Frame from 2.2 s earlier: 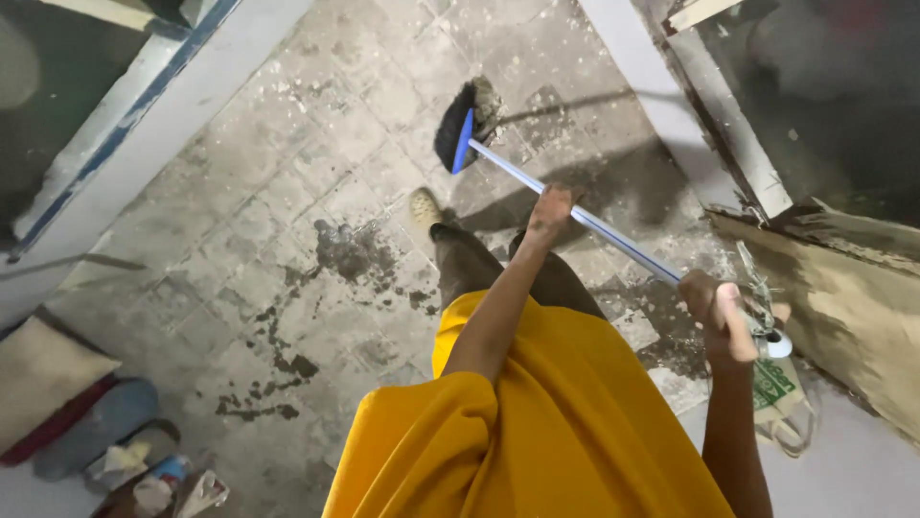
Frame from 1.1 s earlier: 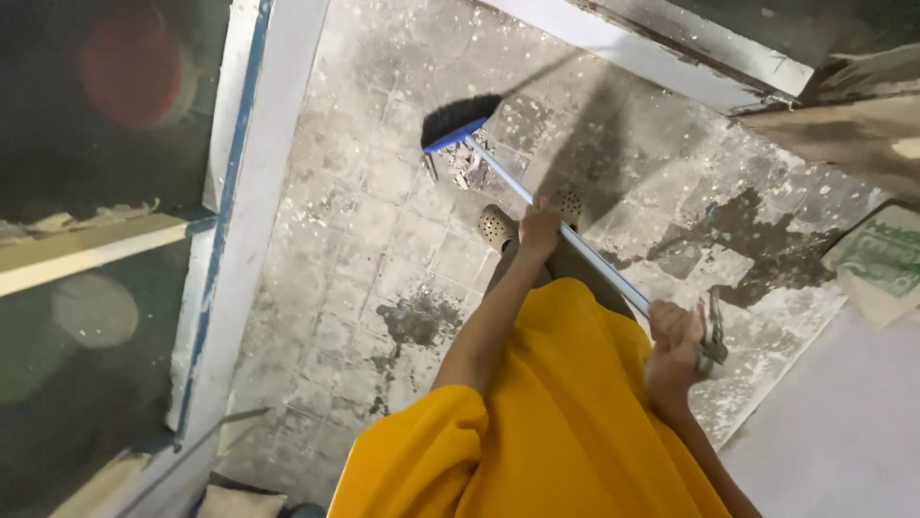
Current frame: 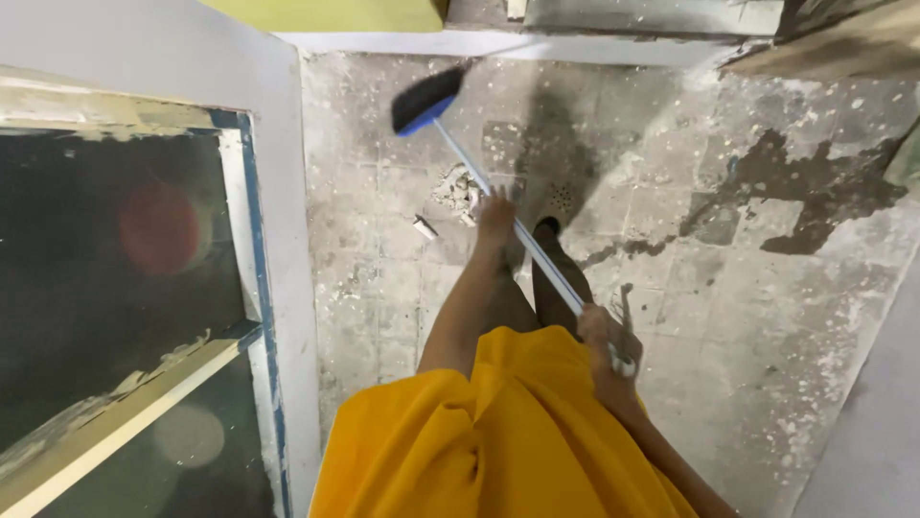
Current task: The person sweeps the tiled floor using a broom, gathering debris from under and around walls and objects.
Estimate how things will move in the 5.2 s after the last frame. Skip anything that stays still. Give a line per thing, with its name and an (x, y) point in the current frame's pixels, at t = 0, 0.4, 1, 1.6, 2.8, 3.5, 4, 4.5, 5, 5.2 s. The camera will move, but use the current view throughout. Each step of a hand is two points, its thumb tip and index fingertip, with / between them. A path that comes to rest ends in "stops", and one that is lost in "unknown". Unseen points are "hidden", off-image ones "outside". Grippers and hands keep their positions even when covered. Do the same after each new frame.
blue broom with black bristles: (480, 180) (498, 254) (486, 165) (540, 249) (544, 264) (430, 309) (433, 284) (514, 231) (500, 242) (452, 242)
pile of debris and paper scraps: (460, 194) (453, 216) (457, 198) (475, 208) (476, 211) (446, 218) (446, 218) (454, 192) (459, 209) (459, 209)
left hand: (506, 212)/(505, 209) (529, 275)/(531, 274) (518, 193)/(519, 182) (553, 278)/(557, 272) (550, 289)/(554, 284) (490, 296)/(484, 289) (490, 259)/(488, 247) (574, 211)/(571, 204) (552, 218)/(545, 213) (506, 223)/(483, 214)
right hand: (597, 318)/(585, 332) (617, 429)/(602, 438) (599, 317)/(579, 322) (687, 424)/(670, 429) (674, 458)/(656, 473) (625, 420)/(626, 418) (577, 326)/(588, 344) (760, 238)/(784, 269) (840, 244)/(843, 282) (774, 277)/(781, 297)

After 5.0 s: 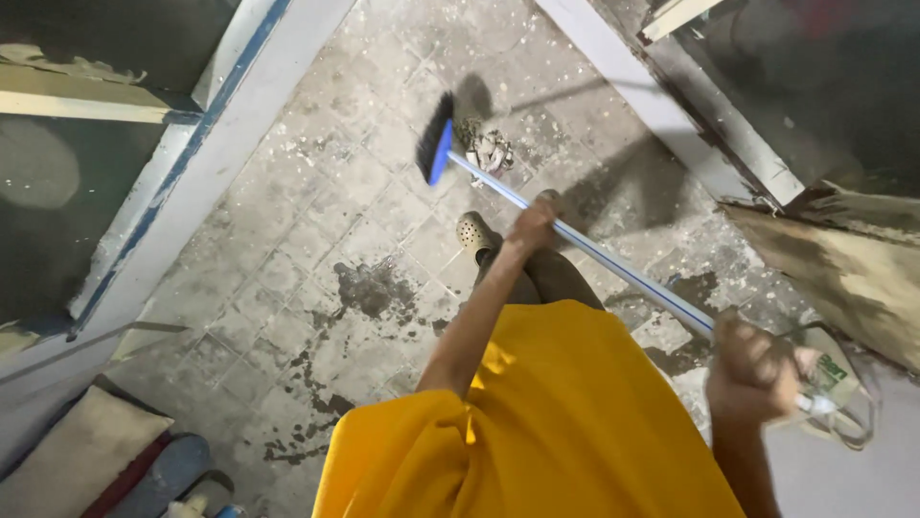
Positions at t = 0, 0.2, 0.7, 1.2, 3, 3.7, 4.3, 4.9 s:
blue broom with black bristles: (517, 200) (479, 169) (526, 214) (597, 249) (515, 201) (566, 254) (592, 310) (541, 292)
pile of debris and paper scraps: (489, 151) (489, 151) (488, 164) (544, 205) (528, 181) (550, 218) (538, 182) (538, 182)
left hand: (555, 216)/(553, 208) (518, 192)/(505, 171) (567, 237)/(558, 224) (642, 270)/(627, 266) (545, 241)/(548, 217) (581, 280)/(588, 267) (619, 322)/(604, 318) (585, 287)/(581, 284)
right hand: (790, 360)/(766, 388) (722, 358)/(712, 375) (675, 378)/(666, 392) (787, 421)/(780, 417) (680, 414)/(667, 405) (675, 440)/(655, 455) outside (743, 428)/(729, 433)

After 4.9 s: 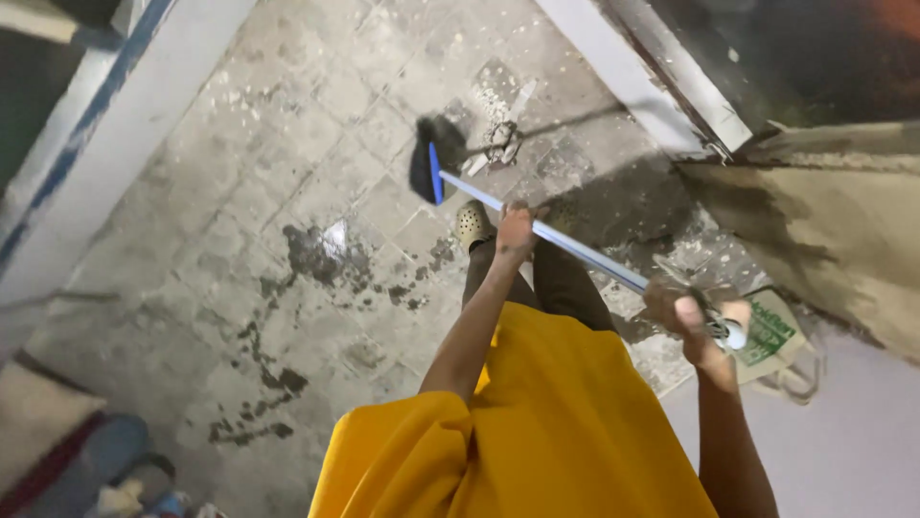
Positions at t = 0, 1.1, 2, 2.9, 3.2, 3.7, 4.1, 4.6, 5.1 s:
blue broom with black bristles: (494, 203) (575, 89) (597, 177) (572, 201) (576, 232) (518, 169) (561, 230) (600, 264) (553, 246)
pile of debris and paper scraps: (497, 142) (497, 142) (548, 129) (554, 152) (555, 164) (539, 151) (544, 161) (561, 178) (561, 178)
left hand: (544, 216)/(540, 214) (603, 146)/(592, 117) (594, 236)/(593, 223) (559, 243)/(562, 236) (559, 272)/(562, 267) (512, 207)/(512, 207) (552, 264)/(551, 259) (597, 283)/(587, 275) (566, 264)/(561, 254)
right hand: (697, 299)/(684, 314) (803, 220)/(801, 232) (739, 349)/(715, 367) (657, 349)/(636, 350) (686, 426)/(650, 434) (571, 302)/(557, 311) (653, 381)/(631, 394) (793, 447)/(757, 454) (671, 363)/(678, 377)

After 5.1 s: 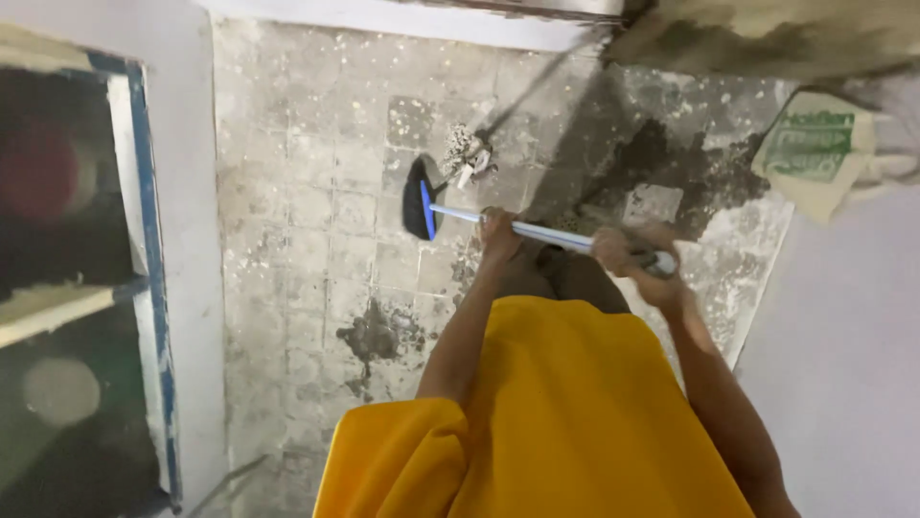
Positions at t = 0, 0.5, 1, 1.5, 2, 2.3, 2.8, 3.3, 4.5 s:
blue broom with black bristles: (476, 217) (505, 179) (540, 153) (490, 157) (518, 192) (488, 210) (502, 201) (619, 169) (577, 180)
pile of debris and paper scraps: (469, 154) (456, 143) (488, 127) (480, 134) (485, 148) (491, 147) (491, 147) (516, 132) (510, 143)
left hand: (526, 219)/(517, 213) (575, 169)/(567, 176) (606, 154)/(593, 162) (547, 177)/(541, 165) (586, 214)/(585, 205) (556, 220)/(561, 212) (552, 192)/(545, 194) (674, 171)/(661, 175) (617, 213)/(619, 198)
right hand: (606, 253)/(622, 261) (687, 191)/(702, 211) (820, 169)/(843, 185) (649, 202)/(641, 204) (712, 307)/(717, 336) (723, 307)/(724, 327) (708, 197)/(715, 227) outside (776, 295)/(766, 329)

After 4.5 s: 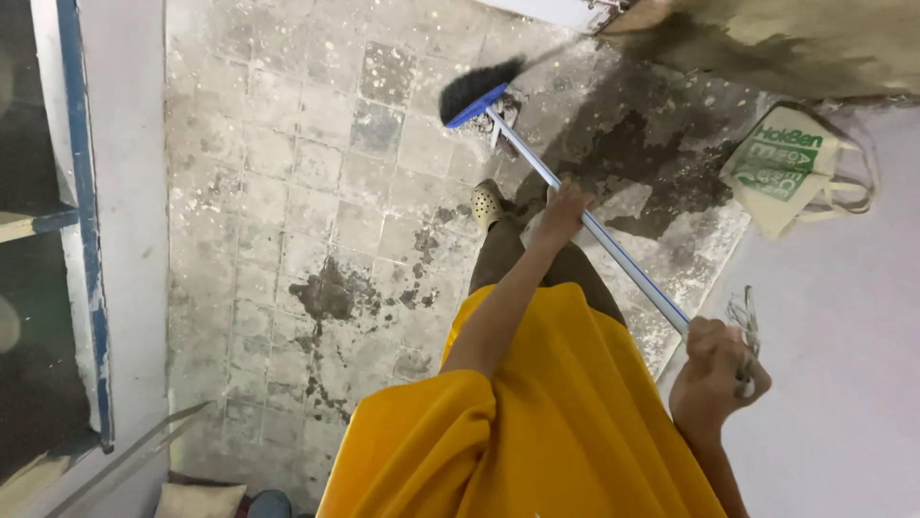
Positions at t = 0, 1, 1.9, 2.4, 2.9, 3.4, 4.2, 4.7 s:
blue broom with black bristles: (551, 178) (517, 194) (512, 197) (533, 189) (625, 199) (790, 275) (849, 142) outside
left hand: (586, 212)/(591, 198) (543, 218)/(543, 207) (510, 214)/(509, 202) (558, 208)/(554, 216) (604, 231)/(617, 220) (736, 299)/(738, 292) (878, 133)/(843, 147) outside
right hand: (715, 331)/(701, 362) (637, 349)/(622, 364) (581, 366)/(566, 372) (622, 341)/(605, 359) (706, 372)/(673, 376) (856, 439)/(819, 436) (911, 274)/(916, 260) (827, 203)/(862, 199)

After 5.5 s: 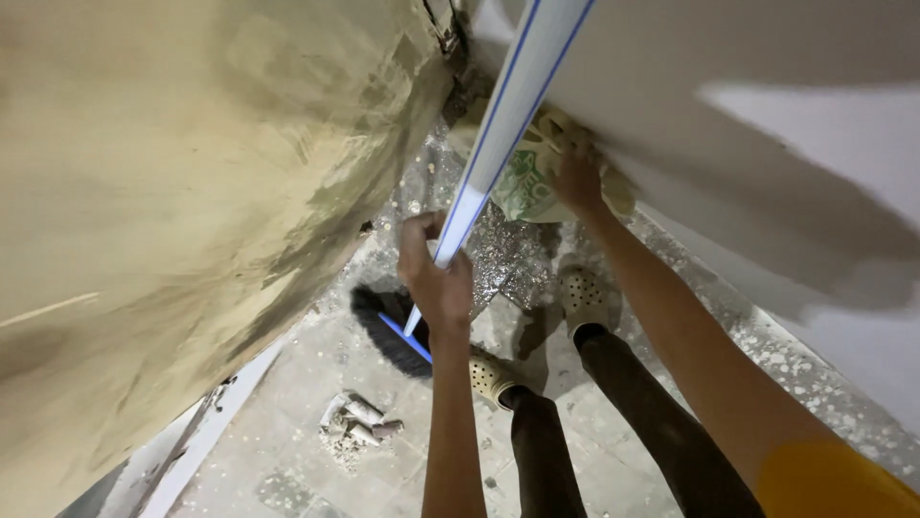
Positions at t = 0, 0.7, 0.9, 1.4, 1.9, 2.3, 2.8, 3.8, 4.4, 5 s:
blue broom with black bristles: (451, 242) (449, 249) (453, 252) (471, 278) (469, 306) (472, 326) outside (345, 517) (349, 499) outside
cream tote bag with green print: (532, 173) (542, 175) (568, 186) (641, 263) (656, 253) (635, 253) (639, 260) stops
left hand: (451, 227)/(442, 218) (462, 248)/(451, 245) (472, 252)/(450, 235) (480, 290)/(465, 262) (475, 320)/(462, 292) (475, 353)/(464, 323) outside outside outside outside
right hand: (545, 170)/(557, 136) (586, 197)/(597, 201) (635, 239)/(636, 238) (819, 353)/(830, 349) (751, 315)/(757, 313) (713, 333)/(742, 285) (486, 483)/(477, 486) (395, 373)/(400, 381) (367, 448)/(387, 424) (410, 429)/(413, 440)

